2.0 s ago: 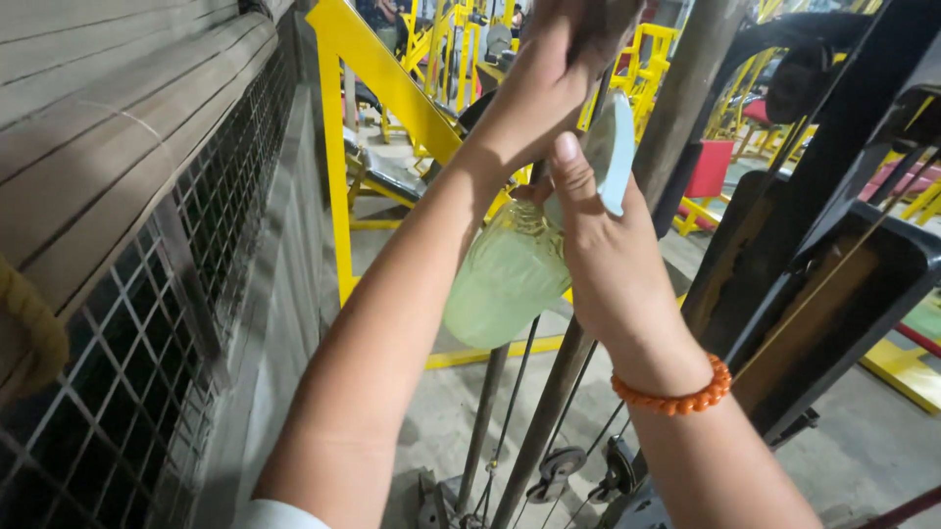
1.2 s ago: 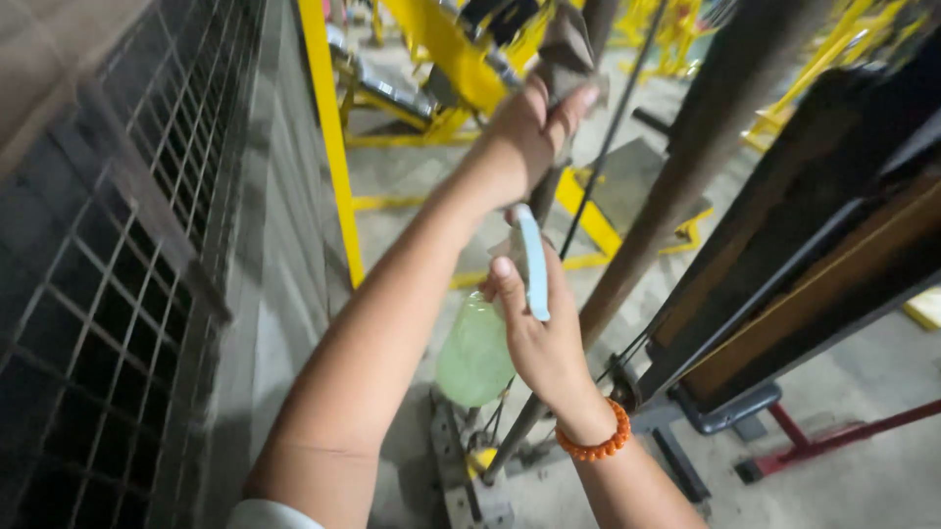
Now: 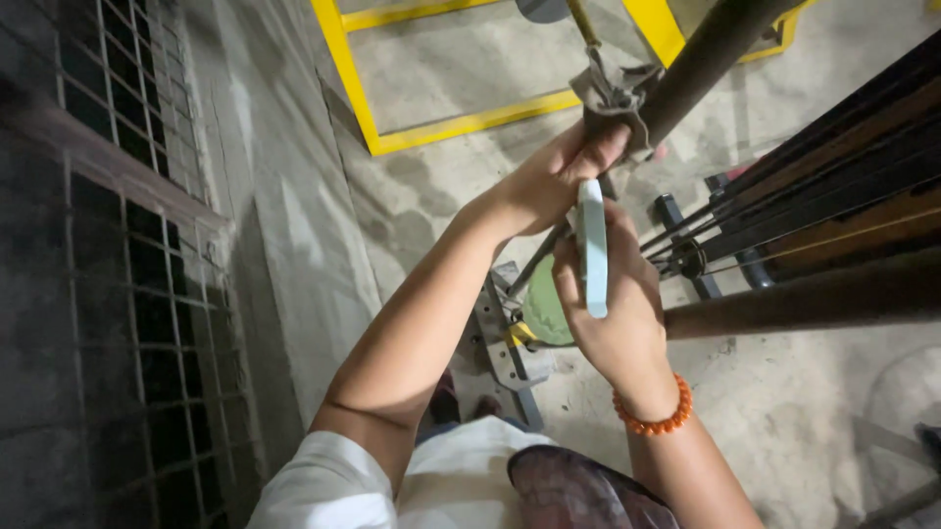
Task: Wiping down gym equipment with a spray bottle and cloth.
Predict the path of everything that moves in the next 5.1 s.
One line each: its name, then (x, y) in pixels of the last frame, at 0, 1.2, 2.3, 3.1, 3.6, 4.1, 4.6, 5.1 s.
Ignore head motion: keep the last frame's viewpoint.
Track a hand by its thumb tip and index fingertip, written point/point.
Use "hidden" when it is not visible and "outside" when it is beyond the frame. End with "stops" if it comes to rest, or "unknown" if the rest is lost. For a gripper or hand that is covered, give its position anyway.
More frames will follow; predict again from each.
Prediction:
green spray bottle with pale blue trigger: (565, 285) (489, 89) (511, 136) (568, 296) (584, 377) (537, 440) outside outside
gray cleaning cloth: (617, 103) (578, 5) (591, 111) (633, 308) (646, 412) (613, 522) outside outside
left hand: (621, 136)/(654, 131) (559, 13)/(553, 36) (580, 105)/(596, 125) (623, 298)/(605, 311) (649, 390)/(630, 406) (610, 497)/(589, 504) outside outside
right hand: (565, 261)/(593, 200) (507, 71)/(547, 62) (530, 124)/(567, 134) (573, 303)/(612, 320) (623, 399)/(640, 422) (553, 479)/(564, 503) outside outside

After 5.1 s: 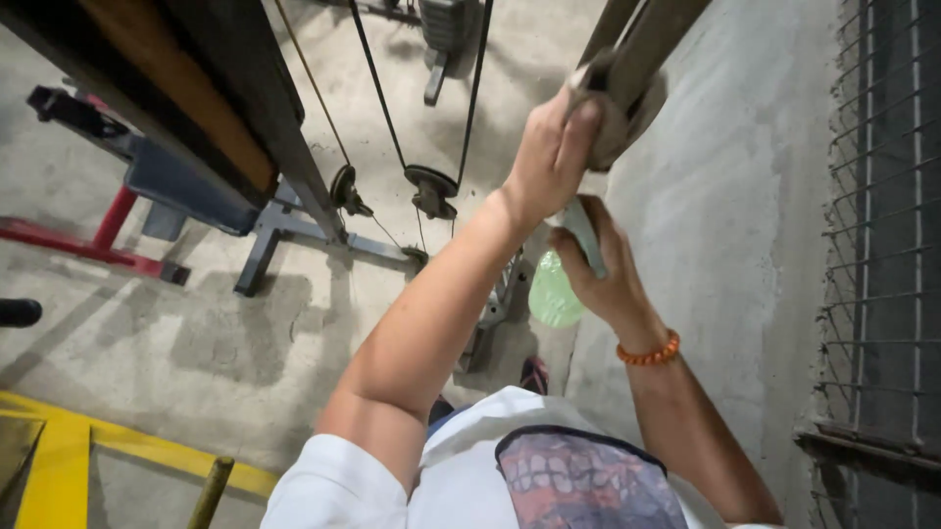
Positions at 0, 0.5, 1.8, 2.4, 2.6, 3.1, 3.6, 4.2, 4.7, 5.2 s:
green spray bottle with pale blue trigger: (565, 270) (562, 290) (485, 314) (488, 296) (482, 315) (498, 301) (502, 307) (499, 323) (503, 371) (497, 402)
gray cleaning cloth: (617, 112) (522, 207) hidden hidden (524, 276) (624, 199) (540, 228) (531, 287) (529, 318) (532, 313)
left hand: (588, 111)/(601, 120) (518, 211)/(535, 215) (494, 349)/(462, 234) (514, 318)/(478, 236) (508, 319)/(486, 233) (520, 298)/(512, 246) (522, 312)/(511, 263) (518, 335)/(506, 280) (520, 385)/(507, 328) (517, 421)/(499, 363)
right hand: (563, 239)/(563, 205) (551, 262)/(554, 239) (487, 281)/(493, 248) (452, 319)/(480, 239) (494, 317)/(517, 222) (675, 185)/(648, 173) (582, 224)/(546, 210) (520, 284)/(517, 286) (544, 301)/(545, 299) (545, 300)/(529, 304)

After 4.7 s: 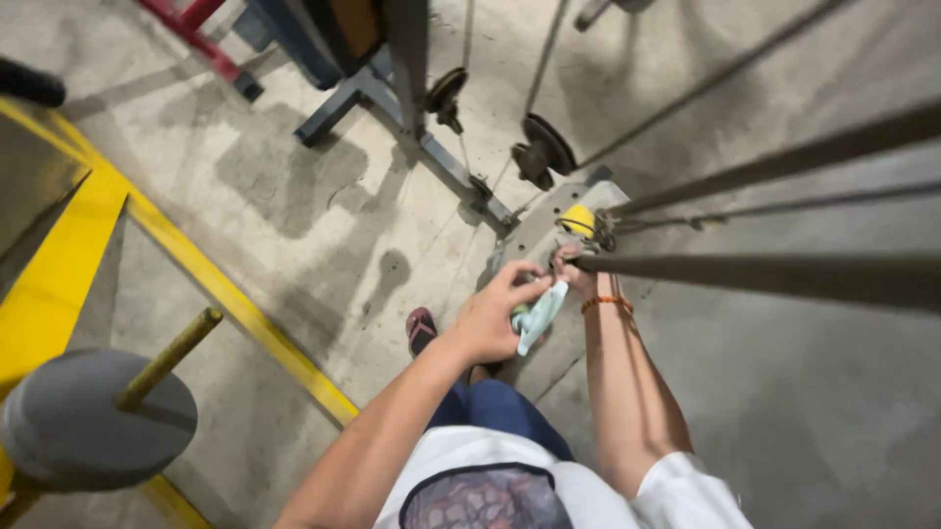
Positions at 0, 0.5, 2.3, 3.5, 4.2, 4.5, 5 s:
green spray bottle with pale blue trigger: (534, 319) (513, 345) (516, 284) (505, 241) (532, 221) (533, 224) (565, 214)
gray cleaning cloth: (568, 260) (569, 258) (564, 222) hidden (626, 60) (602, 86) outside
left hand: (544, 339)/(558, 279) (524, 370)/(533, 310) (529, 302)/(532, 239) (526, 256)/(575, 175) (546, 230)/(576, 159) (549, 234)/(572, 162) (591, 217)/(650, 132)
right hand: (591, 251)/(593, 250) (592, 249)/(574, 247) (574, 239)/(568, 224) unknown

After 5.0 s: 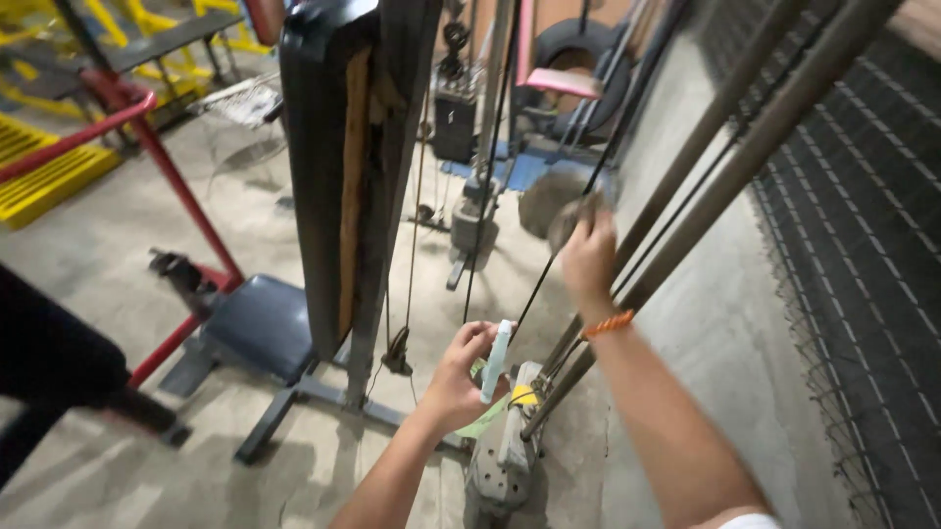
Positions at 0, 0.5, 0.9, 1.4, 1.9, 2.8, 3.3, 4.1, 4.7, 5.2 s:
green spray bottle with pale blue trigger: (488, 385) (523, 344) (525, 336) (480, 349) (448, 324) (421, 413) outside outside outside outside
gray cleaning cloth: (562, 206) outside (583, 63) (490, 270) (521, 315) (505, 445) (497, 509) stops
left hand: (504, 383)/(511, 328) (532, 338)/(546, 280) (541, 326)/(539, 277) (499, 338)/(490, 294) (471, 317)/(467, 273) (443, 402)/(441, 365) outside/(429, 502) outside outside outside
right hand: (584, 216)/(578, 209) outside (649, 36)/(665, 11) (523, 254)/(523, 250) (517, 307)/(518, 310) (517, 435)/(516, 423) outside outside outside outside

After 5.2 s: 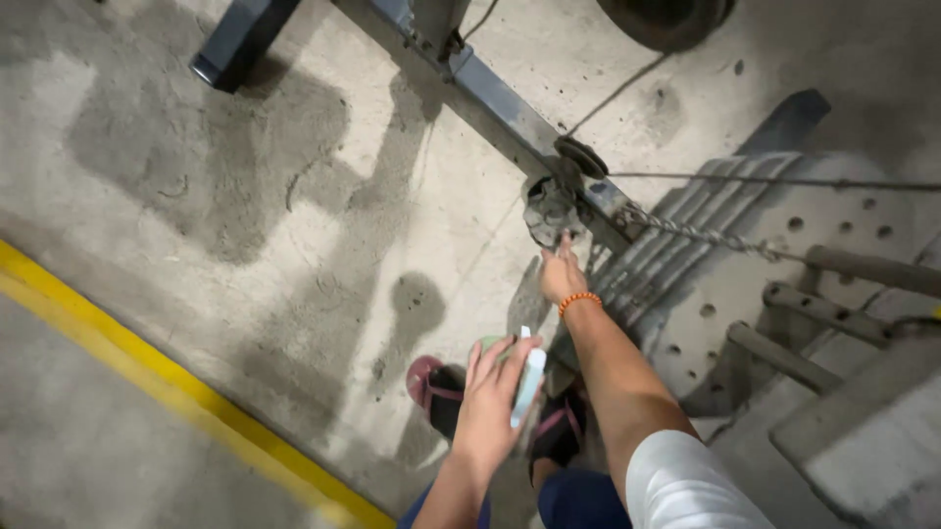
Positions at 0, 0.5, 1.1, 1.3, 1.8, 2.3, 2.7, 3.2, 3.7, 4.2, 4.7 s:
green spray bottle with pale blue trigger: (519, 379) (534, 387) outside outside hidden hidden hidden hidden hidden hidden hidden
gray cleaning cloth: (551, 213) (539, 259) (589, 487) outside hidden hidden hidden hidden hidden hidden hidden
left hand: (536, 388)/(534, 338) (551, 385)/(539, 340) outside/(548, 472) outside unknown
right hand: (546, 271)/(541, 252) (549, 287)/(550, 270) (591, 437)/(560, 436) outside/(625, 517) unknown

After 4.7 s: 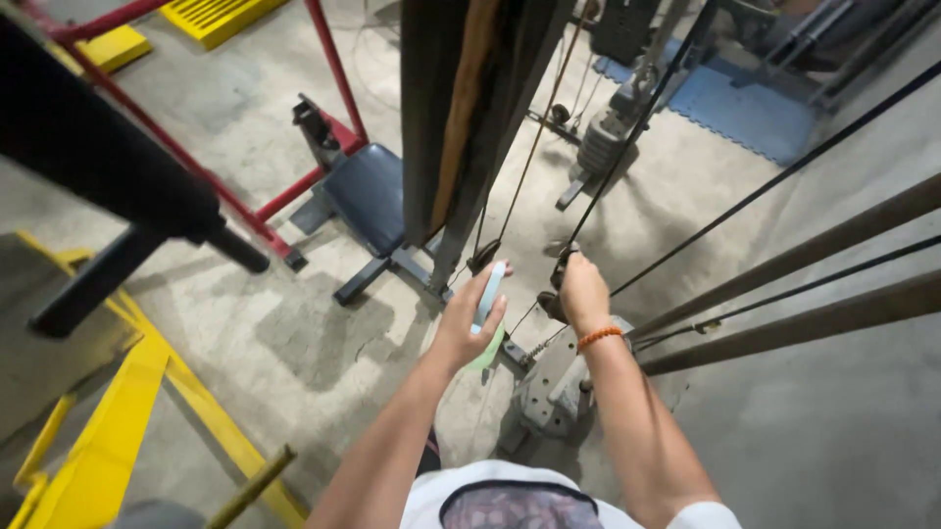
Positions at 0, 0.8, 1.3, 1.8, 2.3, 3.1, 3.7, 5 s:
green spray bottle with pale blue trigger: (487, 320) (452, 293) (423, 195) (482, 100) outside outside outside (554, 13)
gray cleaning cloth: (563, 270) (489, 263) (513, 121) outside outside outside outside hidden
left hand: (505, 301)/(505, 259) (484, 293)/(464, 224) (452, 204)/(452, 128) (514, 90)/(501, 53) outside outside outside outside
right hand: (564, 271)/(567, 264) (493, 257)/(472, 264) (540, 127)/(515, 105) outside outside outside outside (575, 69)/(567, 57)

